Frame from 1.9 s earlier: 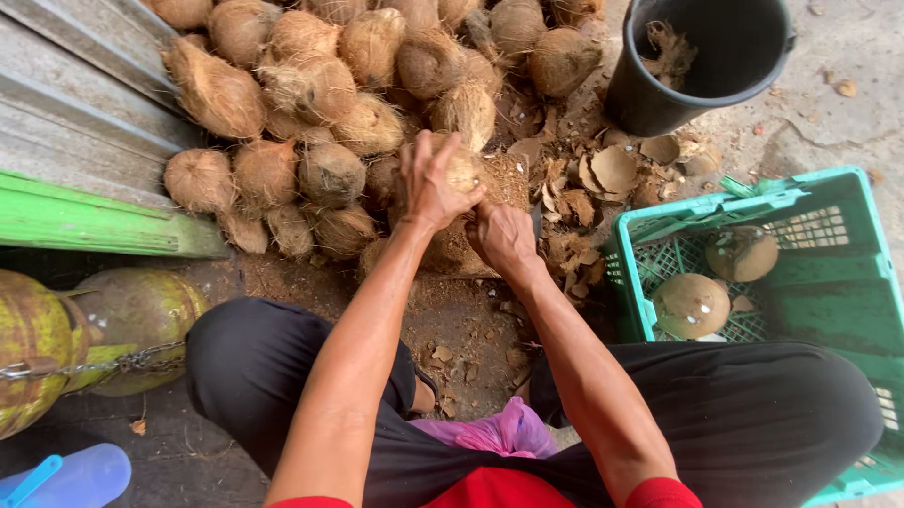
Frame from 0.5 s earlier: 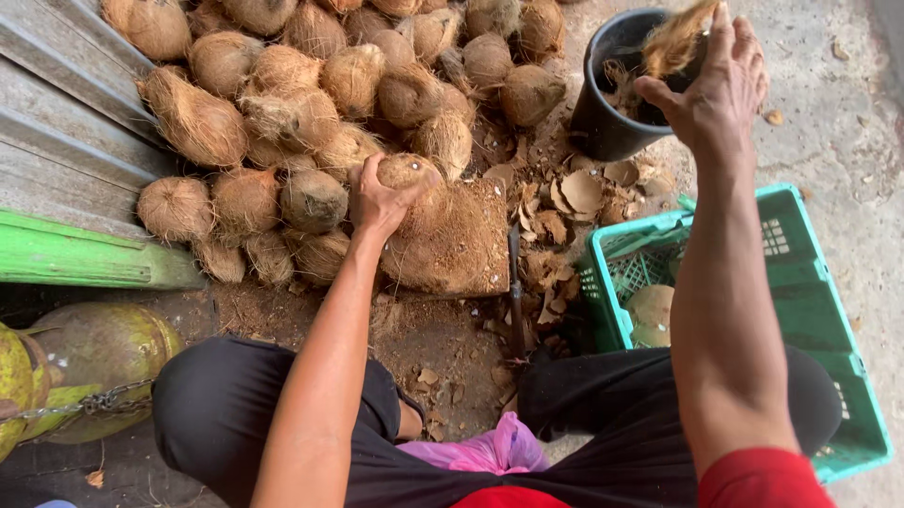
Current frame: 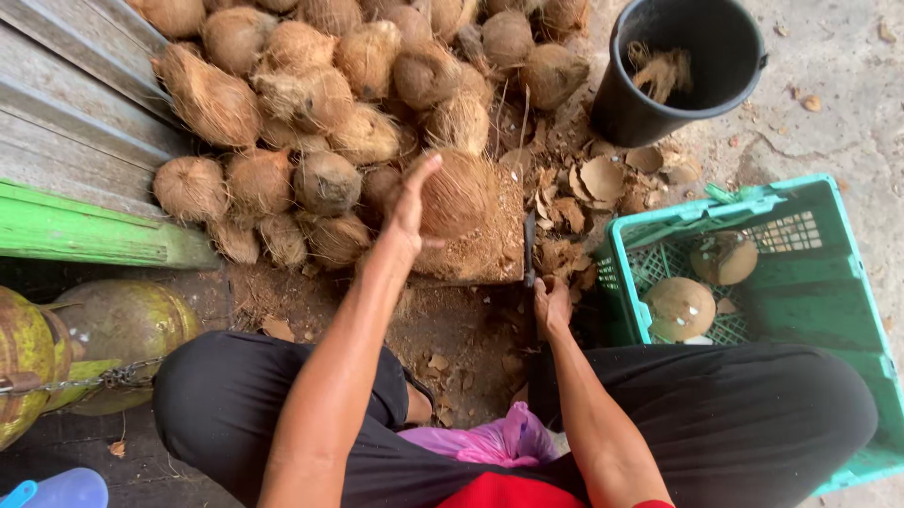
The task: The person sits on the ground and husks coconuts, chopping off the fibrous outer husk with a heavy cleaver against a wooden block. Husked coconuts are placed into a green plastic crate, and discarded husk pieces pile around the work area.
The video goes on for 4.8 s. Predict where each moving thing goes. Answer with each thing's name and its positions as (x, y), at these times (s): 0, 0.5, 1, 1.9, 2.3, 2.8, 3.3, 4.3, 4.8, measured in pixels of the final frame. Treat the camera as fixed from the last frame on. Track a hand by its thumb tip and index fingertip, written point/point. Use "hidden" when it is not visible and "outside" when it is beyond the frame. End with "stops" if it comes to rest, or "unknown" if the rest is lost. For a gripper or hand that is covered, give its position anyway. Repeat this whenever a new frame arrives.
brown coconut: (449, 195) (440, 208) (437, 208) (438, 212) (434, 209) (437, 212) (437, 212) (435, 214) (444, 214)
cleaver with wooden handle: (530, 261) (528, 273) (587, 217) (528, 309) (518, 284) (509, 283) (490, 275) (512, 265) (524, 257)
left hand: (439, 168)/(417, 179) (471, 213)/(425, 168) (440, 171)/(413, 168) (439, 173)/(407, 172) (434, 179)/(419, 177) (439, 182)/(415, 178) (440, 188)/(418, 182) (447, 189)/(426, 175) (449, 189)/(426, 168)
right hand: (537, 268)/(543, 270) (516, 278)/(534, 274) (562, 218)/(567, 213) (491, 269)/(498, 283) (490, 271)/(497, 290) (488, 271)/(496, 286) (486, 269)/(499, 286) (489, 266)/(489, 278) (495, 279)/(499, 284)

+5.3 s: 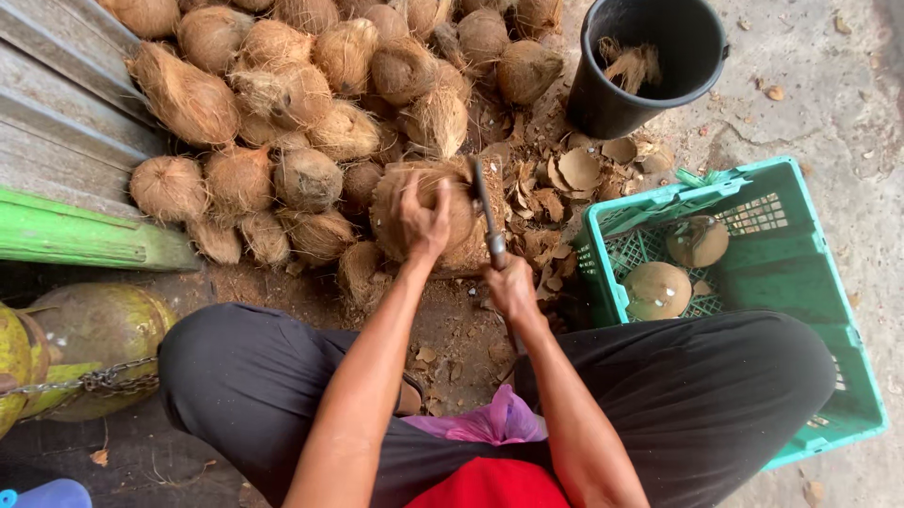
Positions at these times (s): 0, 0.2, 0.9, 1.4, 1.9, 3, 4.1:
cleaver with wooden handle: (493, 233) (481, 233) (511, 217) (479, 245) (526, 204) (497, 223) (499, 219)
left hand: (442, 181)/(422, 170) (436, 184)/(420, 165) (424, 191)/(414, 177) (451, 209)/(397, 175) (423, 197)/(389, 177) (403, 167)/(399, 172) (419, 157)/(421, 179)
right hand: (483, 265)/(482, 278) (475, 264)/(487, 279) (486, 253)/(500, 278) (469, 270)/(484, 283) (494, 243)/(499, 263) (483, 256)/(492, 270) (475, 250)/(489, 277)

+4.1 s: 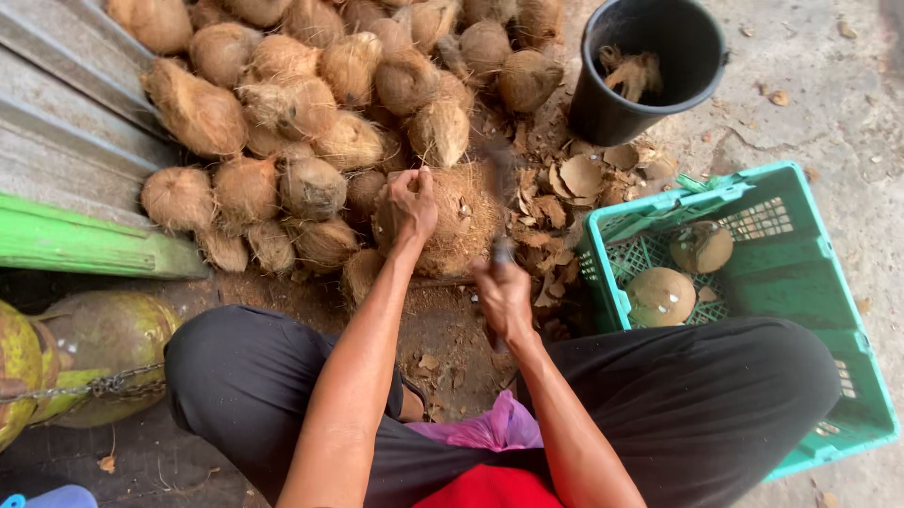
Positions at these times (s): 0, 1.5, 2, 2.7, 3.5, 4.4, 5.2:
cleaver with wooden handle: (501, 226) (519, 229) (494, 242) (527, 216) (505, 239) (494, 238) (489, 246)
left hand: (423, 165)/(425, 187) (437, 179)/(439, 194) (441, 180)/(437, 186) (420, 181)/(414, 184) (422, 182)/(425, 193) (433, 177)/(428, 182) (425, 182)/(425, 193)

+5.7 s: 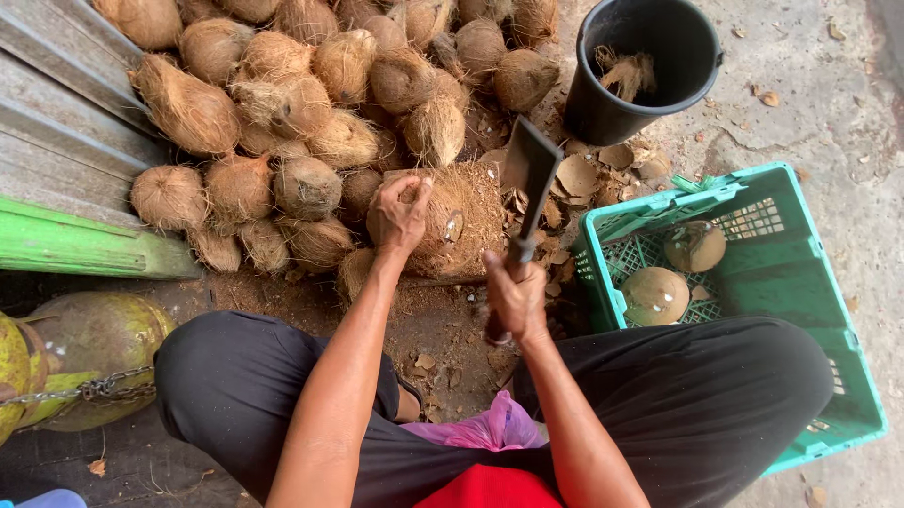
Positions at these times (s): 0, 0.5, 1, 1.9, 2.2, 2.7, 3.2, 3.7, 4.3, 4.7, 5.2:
cleaver with wooden handle: (527, 226) (480, 246) (503, 234) (510, 221) (487, 236) (474, 253) (497, 236) (479, 236) (500, 235) (477, 235) (497, 237)
left hand: (423, 181)/(414, 182) (424, 181)/(417, 184) (427, 180)/(420, 181) (438, 198)/(410, 182) (432, 194)/(405, 188) (430, 195)/(404, 188) (417, 178)/(397, 181) (414, 177)/(408, 190) (409, 163)/(414, 184) (415, 172)/(411, 190) (405, 165)/(403, 179)
right hand: (485, 260)/(494, 285) (470, 265)/(474, 287) (479, 265)/(488, 284) (495, 255)/(500, 258) (474, 264)/(481, 279) (454, 279)/(468, 298) (475, 266)/(485, 285) (465, 270)/(481, 296) (473, 266)/(481, 287) (474, 271)/(473, 277) (478, 267)/(488, 285)

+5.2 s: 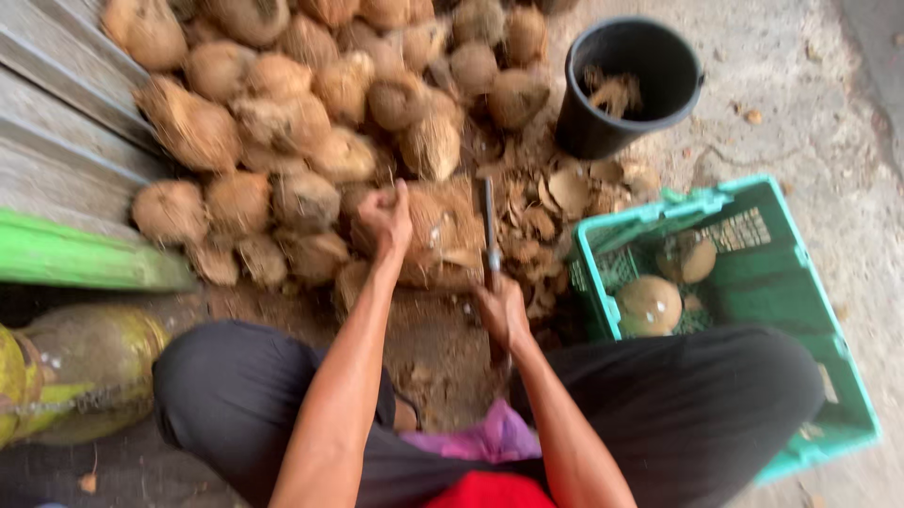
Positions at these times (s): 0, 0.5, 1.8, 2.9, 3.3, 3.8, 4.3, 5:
left hand: (401, 180)/(400, 194) (415, 193)/(403, 199) (419, 194)/(406, 202) (416, 195)/(397, 197) (423, 198)/(410, 191) (404, 185)/(398, 197) (409, 185)/(401, 196) (412, 187)/(408, 196)

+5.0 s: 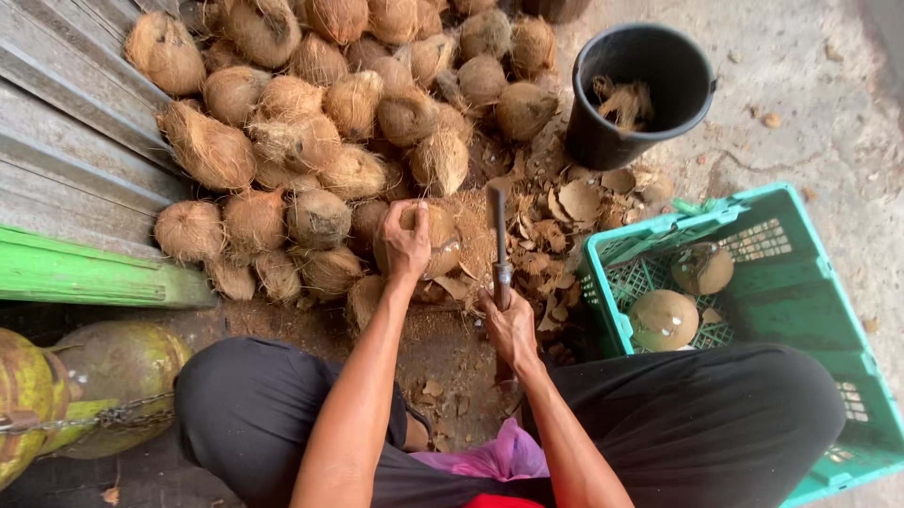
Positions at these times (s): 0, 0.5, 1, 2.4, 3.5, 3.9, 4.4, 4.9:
brown coconut: (421, 241) (423, 244) (422, 242) (422, 243) (426, 245) (419, 242) (421, 245) (395, 244)
cleaver with wooden handle: (501, 260) (492, 261) (514, 246) (485, 263) (479, 272) (483, 269) (501, 252) (466, 279)
left hand: (422, 202)/(418, 210) (425, 212)/(417, 216) (422, 209)/(411, 209) (441, 222)/(417, 206) (441, 221)/(424, 209) (438, 228)/(410, 205) (442, 231)/(413, 207) (379, 226)/(369, 204)
right hand: (484, 287)/(491, 305) (473, 296)/(478, 312) (482, 287)/(488, 306) (478, 301)/(484, 315) (477, 299)/(482, 314) (468, 306)/(478, 316) (469, 293)/(483, 312) (477, 313)/(474, 323)

